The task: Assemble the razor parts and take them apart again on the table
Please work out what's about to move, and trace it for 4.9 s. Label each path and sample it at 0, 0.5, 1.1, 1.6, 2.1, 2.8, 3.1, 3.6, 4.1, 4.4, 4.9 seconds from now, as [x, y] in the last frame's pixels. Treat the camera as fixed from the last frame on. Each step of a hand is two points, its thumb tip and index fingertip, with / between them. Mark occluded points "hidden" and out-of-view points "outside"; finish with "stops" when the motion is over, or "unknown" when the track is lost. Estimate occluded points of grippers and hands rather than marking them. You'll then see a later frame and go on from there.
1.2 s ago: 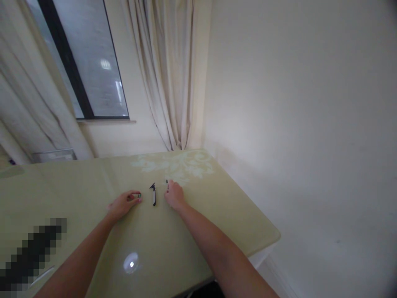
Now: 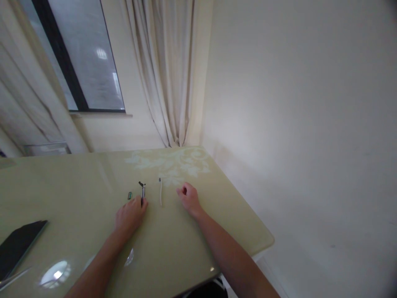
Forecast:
black and silver razor handle: [143, 195] [180, 189] [175, 192] [175, 196] [176, 196] [208, 180] [205, 182] [191, 187] [183, 193] [179, 193] [178, 193]
razor blade cartridge: [130, 195] [130, 195] [130, 195] [130, 195] [130, 195] [130, 195] [130, 195] [133, 193] [136, 190] [168, 192] [169, 193]
razor blade cartridge: [141, 183] [178, 174] [169, 190] [169, 195] [169, 195] [194, 182] stops
left hand: [146, 200]/[143, 207] [179, 196]/[177, 202] [172, 194]/[172, 185] [173, 200]/[174, 189] [172, 201]/[174, 190] [195, 189]/[194, 181] [196, 188]/[194, 179] [133, 194]/[128, 188] [140, 191]/[138, 187] [169, 195]/[169, 187] [170, 199]/[170, 189]
right hand: [178, 189]/[183, 194] [181, 179]/[177, 188] [175, 188]/[173, 198] [175, 192]/[177, 203] [175, 194]/[179, 203] [209, 167]/[202, 178] [205, 169]/[199, 180] [191, 173]/[186, 187] [181, 180]/[180, 191] [171, 191]/[171, 195] [171, 193]/[171, 198]

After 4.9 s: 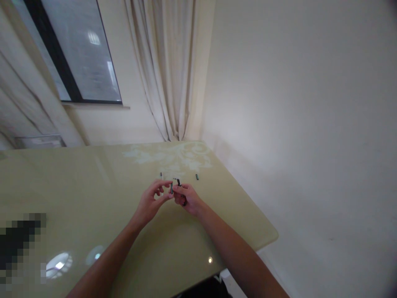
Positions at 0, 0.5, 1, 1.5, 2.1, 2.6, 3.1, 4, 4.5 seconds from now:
black and silver razor handle: [181, 189] [175, 190] [173, 192] [174, 189] stops
right hand: [173, 188]/[173, 193] [177, 180]/[170, 194] [173, 185]/[167, 197] stops

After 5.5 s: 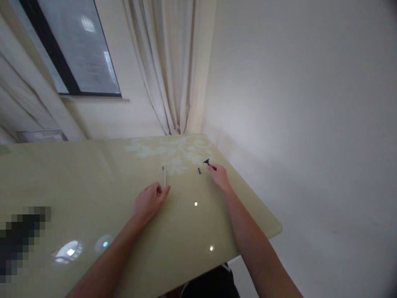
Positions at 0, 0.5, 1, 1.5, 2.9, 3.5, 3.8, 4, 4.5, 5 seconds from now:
white toothbrush: [165, 180] [165, 180] [163, 174] [205, 156] [179, 174] [184, 172] [182, 174] [181, 173] [176, 177] [173, 179]
razor blade cartridge: [199, 171] [199, 171] [200, 170] hidden [172, 183] [179, 188] [180, 190] [170, 180] [163, 177] [162, 176]
left hand: [167, 185]/[161, 193] [169, 189]/[161, 198] [163, 186]/[161, 194] [182, 173]/[181, 180] [175, 186]/[171, 181] [179, 188]/[177, 189] [179, 190]/[180, 182] [171, 184]/[170, 177] [164, 181]/[163, 174] [164, 180]/[162, 172]
right hand: [206, 165]/[206, 169] [205, 168]/[206, 169] [199, 165]/[198, 168] [201, 159]/[197, 170] [175, 182]/[178, 188] [179, 181]/[182, 185] [175, 183]/[176, 187] [181, 175]/[178, 180] [177, 179]/[174, 182] [178, 179]/[173, 181]

